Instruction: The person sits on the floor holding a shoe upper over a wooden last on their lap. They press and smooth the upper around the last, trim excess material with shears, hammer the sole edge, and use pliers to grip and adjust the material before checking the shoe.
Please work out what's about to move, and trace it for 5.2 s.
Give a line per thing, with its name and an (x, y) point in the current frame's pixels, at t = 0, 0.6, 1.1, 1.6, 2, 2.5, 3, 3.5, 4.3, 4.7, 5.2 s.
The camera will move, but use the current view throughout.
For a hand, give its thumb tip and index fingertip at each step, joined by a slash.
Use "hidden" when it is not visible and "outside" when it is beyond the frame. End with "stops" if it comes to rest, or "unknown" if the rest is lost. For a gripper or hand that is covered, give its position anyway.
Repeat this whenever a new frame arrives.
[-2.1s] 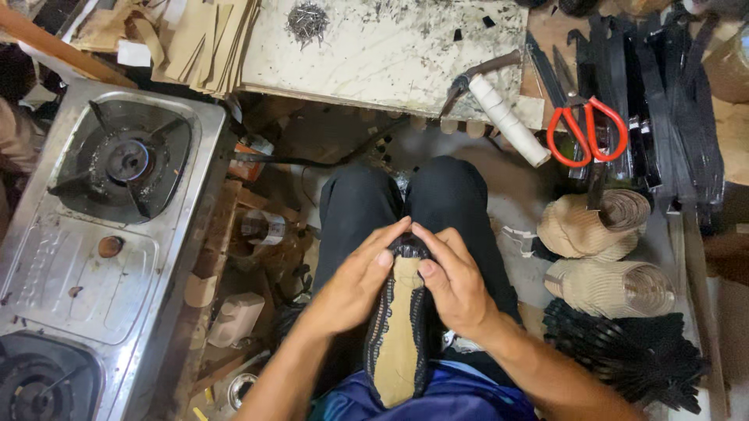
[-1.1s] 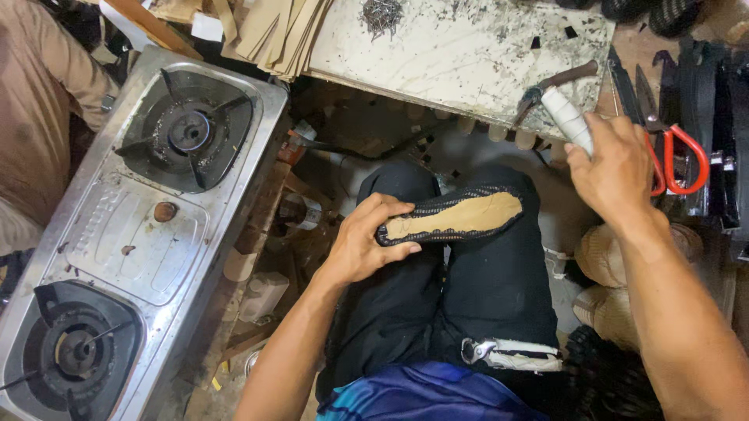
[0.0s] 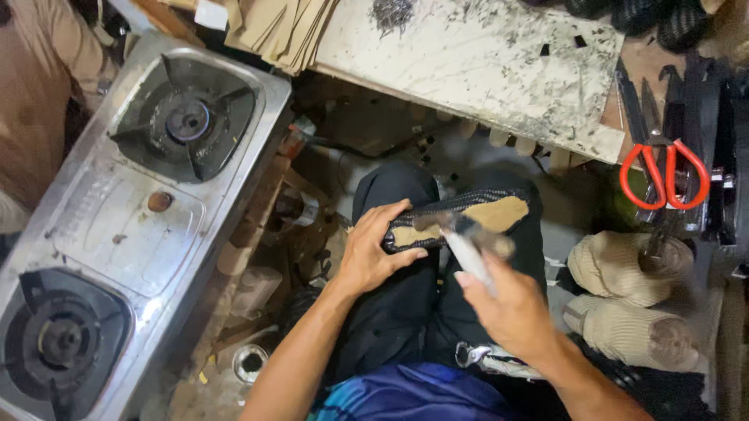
black woven shoe on wooden last: (456, 220) (457, 215) (456, 214) (464, 204) (455, 200) (460, 208) (459, 214) (459, 230) (456, 214) (460, 227) (487, 287)
hammer with white wrapped handle: (467, 250) (517, 309) (487, 329) (451, 227) (461, 223) (520, 297) (483, 257) (537, 256) (602, 293) (573, 192) (579, 130)
left hand: (421, 255)/(405, 202) (423, 251)/(404, 199) (423, 246)/(405, 194) (425, 227)/(409, 183) (422, 230)/(406, 177) (423, 239)/(407, 187) (421, 246)/(406, 193) (419, 257)/(406, 209) (419, 248)/(401, 197) (416, 263)/(405, 213) (435, 325)/(447, 283)
right hand: (464, 280)/(471, 247) (475, 304)/(482, 271) (458, 309)/(472, 268) (445, 259)/(453, 236) (454, 256)/(460, 243) (472, 289)/(468, 269) (489, 296)/(496, 267) (523, 291)/(531, 265) (562, 305)/(565, 280) (564, 230)/(583, 206) (580, 177)/(613, 144)

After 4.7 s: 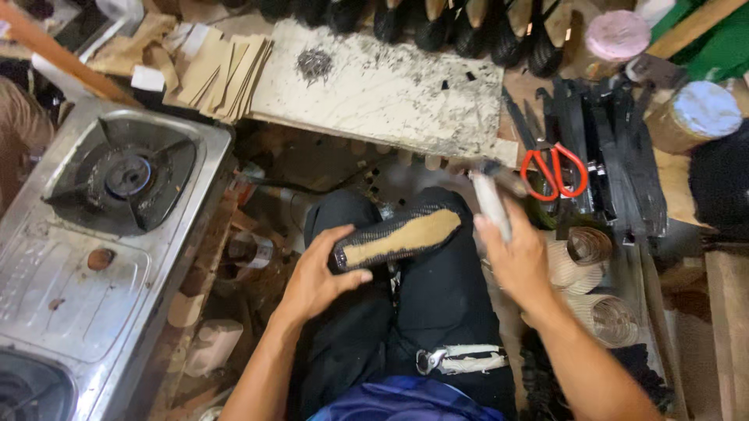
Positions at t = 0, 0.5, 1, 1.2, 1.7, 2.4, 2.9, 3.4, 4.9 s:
black woven shoe on wooden last: (398, 237) (426, 286) (435, 283) (377, 235) (393, 225) (411, 287) (413, 305) (412, 292) (447, 326)
hammer with white wrapped handle: (487, 194) (479, 143) (479, 153) stops
pliers with white handles: (461, 359) (461, 359) (438, 376) (438, 373) (431, 385) (489, 235) (428, 113) (425, 107) (425, 107)
left hand: (364, 276)/(347, 232) (388, 330)/(392, 288) (403, 320)/(409, 273) (362, 275)/(385, 237) (377, 281)/(361, 236) (396, 335)/(410, 269) (405, 334)/(403, 281) (399, 304)/(399, 256) (455, 285)/(451, 239)
right hand: (482, 225)/(494, 203) (485, 179)/(501, 149) (441, 382)/(440, 343) (444, 378)/(443, 340) (433, 399)/(425, 375) (485, 251)/(495, 204) (426, 130)/(436, 103) (551, 215)/(552, 202) (598, 198)/(596, 181)

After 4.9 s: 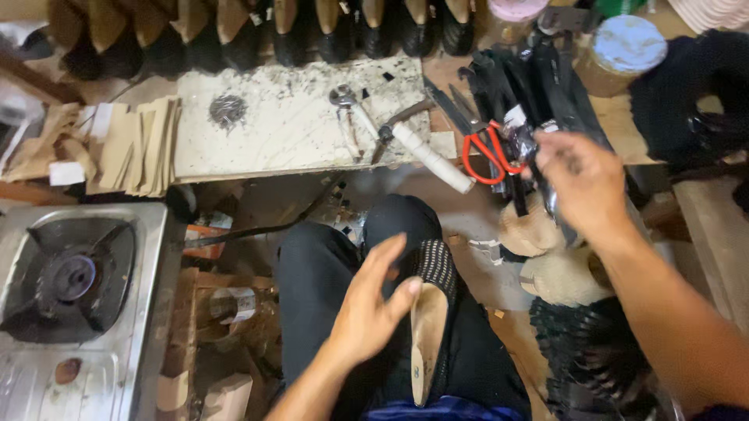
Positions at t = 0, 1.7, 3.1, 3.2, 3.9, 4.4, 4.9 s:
black strap with metal buckle: (532, 158) (13, 289) (422, 338) (421, 342) stops
left hand: (419, 287)/(405, 240) (11, 294)/(18, 267) (394, 337)/(398, 343) (394, 341)/(396, 347) (397, 348)/(397, 351) (405, 345)/(401, 349) (403, 345)/(401, 350)
right hand: (542, 155)/(537, 138) (476, 190)/(477, 161) (474, 354)/(472, 359) (474, 357)/(468, 361) (469, 353)/(462, 358) (465, 352)/(459, 353) (461, 357)/(458, 358)

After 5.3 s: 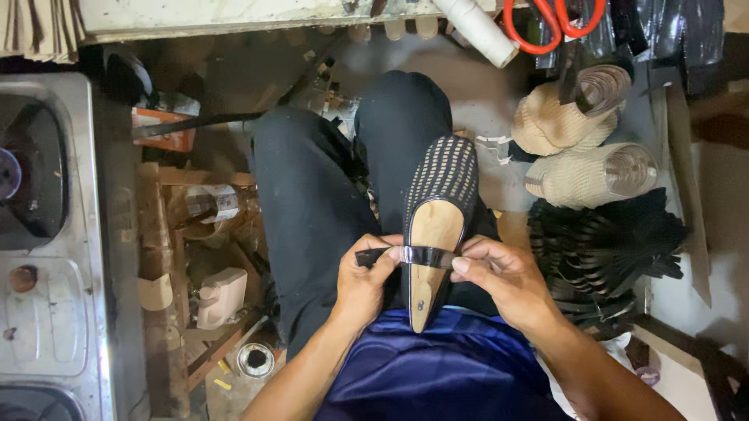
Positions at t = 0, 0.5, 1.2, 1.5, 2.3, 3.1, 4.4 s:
black woven shoe on wooden last: (435, 229) (432, 206) (443, 187) (445, 195) (359, 185) (314, 193) (309, 185)
black strap with metal buckle: (417, 255) (416, 241) (436, 235) (444, 261) (330, 193) (315, 196) (310, 181)
left hand: (397, 251)/(396, 255) (391, 239)/(391, 242) (409, 238)/(397, 230) (410, 270)/(429, 223) (347, 237)/(326, 184) (332, 234)/(303, 182) (319, 222)/(305, 196)
right hand: (461, 265)/(459, 264) (463, 240)/(466, 228) (472, 234)/(465, 214) (479, 247)/(464, 229) (364, 217)/(360, 195) (326, 211)/(316, 203) (323, 196)/(322, 186)

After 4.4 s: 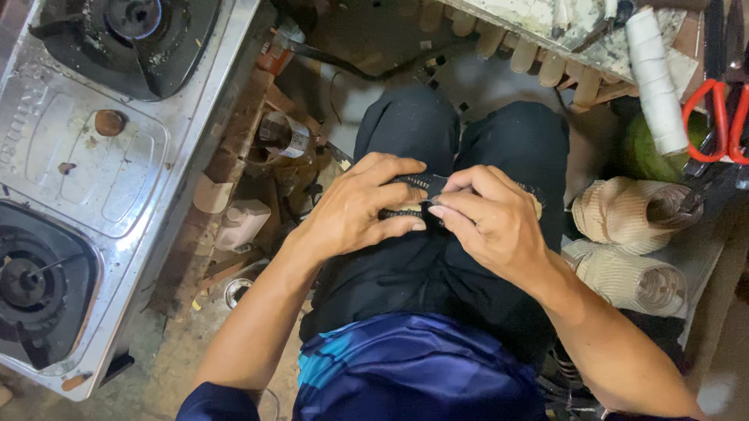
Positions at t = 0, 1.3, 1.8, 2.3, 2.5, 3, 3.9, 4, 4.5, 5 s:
black woven shoe on wooden last: (442, 199) (464, 206) (454, 212) (462, 203) (463, 204) (463, 201) (463, 199) (462, 199) (465, 201) (471, 180)
red-handled shears: (726, 99) (726, 99) (718, 110) outside (608, 253) (504, 216) (497, 218) (496, 220) (695, 103) outside
black strap with metal buckle: (431, 189) (426, 203) (417, 208) (426, 197) (426, 196) (427, 190) (428, 189) (427, 189) (430, 195) (437, 180)
left hand: (417, 230)/(417, 200) (423, 218)/(407, 174) (414, 222)/(400, 180) (423, 212)/(408, 169) (422, 212)/(408, 168) (424, 211)/(410, 168) (424, 211)/(412, 167) (423, 210)/(412, 167) (423, 208)/(411, 167) (426, 185)/(412, 154)
right hand: (437, 210)/(442, 201) (595, 10)/outside (718, 132)/outside (746, 155)/outside (577, 245)/(607, 223) (507, 242)/(534, 206) (496, 246)/(521, 212) (495, 248)/(520, 213) (662, 113)/(695, 111) (637, 90)/(683, 54)

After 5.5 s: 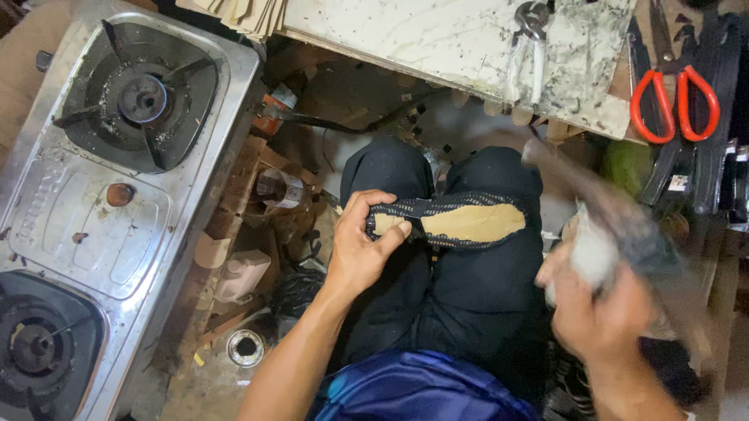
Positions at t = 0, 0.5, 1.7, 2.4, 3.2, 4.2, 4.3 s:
black woven shoe on wooden last: (447, 221) (446, 215) (434, 226) (465, 229) (460, 207) (463, 198) (463, 198)
hammer with white wrapped handle: (597, 240) (498, 300) (547, 305) (560, 323) (475, 264) (533, 241) (533, 240)
black strap with metal buckle: (415, 223) (414, 219) (440, 216) (440, 233) (428, 208) (436, 209) (436, 209)
left hand: (402, 228)/(390, 201) (401, 223)/(392, 199) (393, 244)/(389, 229) (413, 278)/(427, 245) (417, 232)/(406, 183) outside (196, 1)/outside
right hand: (562, 263)/(567, 238) (464, 299)/(470, 270) (519, 318)/(527, 306) (526, 334)/(531, 330) (475, 285)/(485, 261) (512, 267)/(528, 241) (511, 264)/(530, 236)

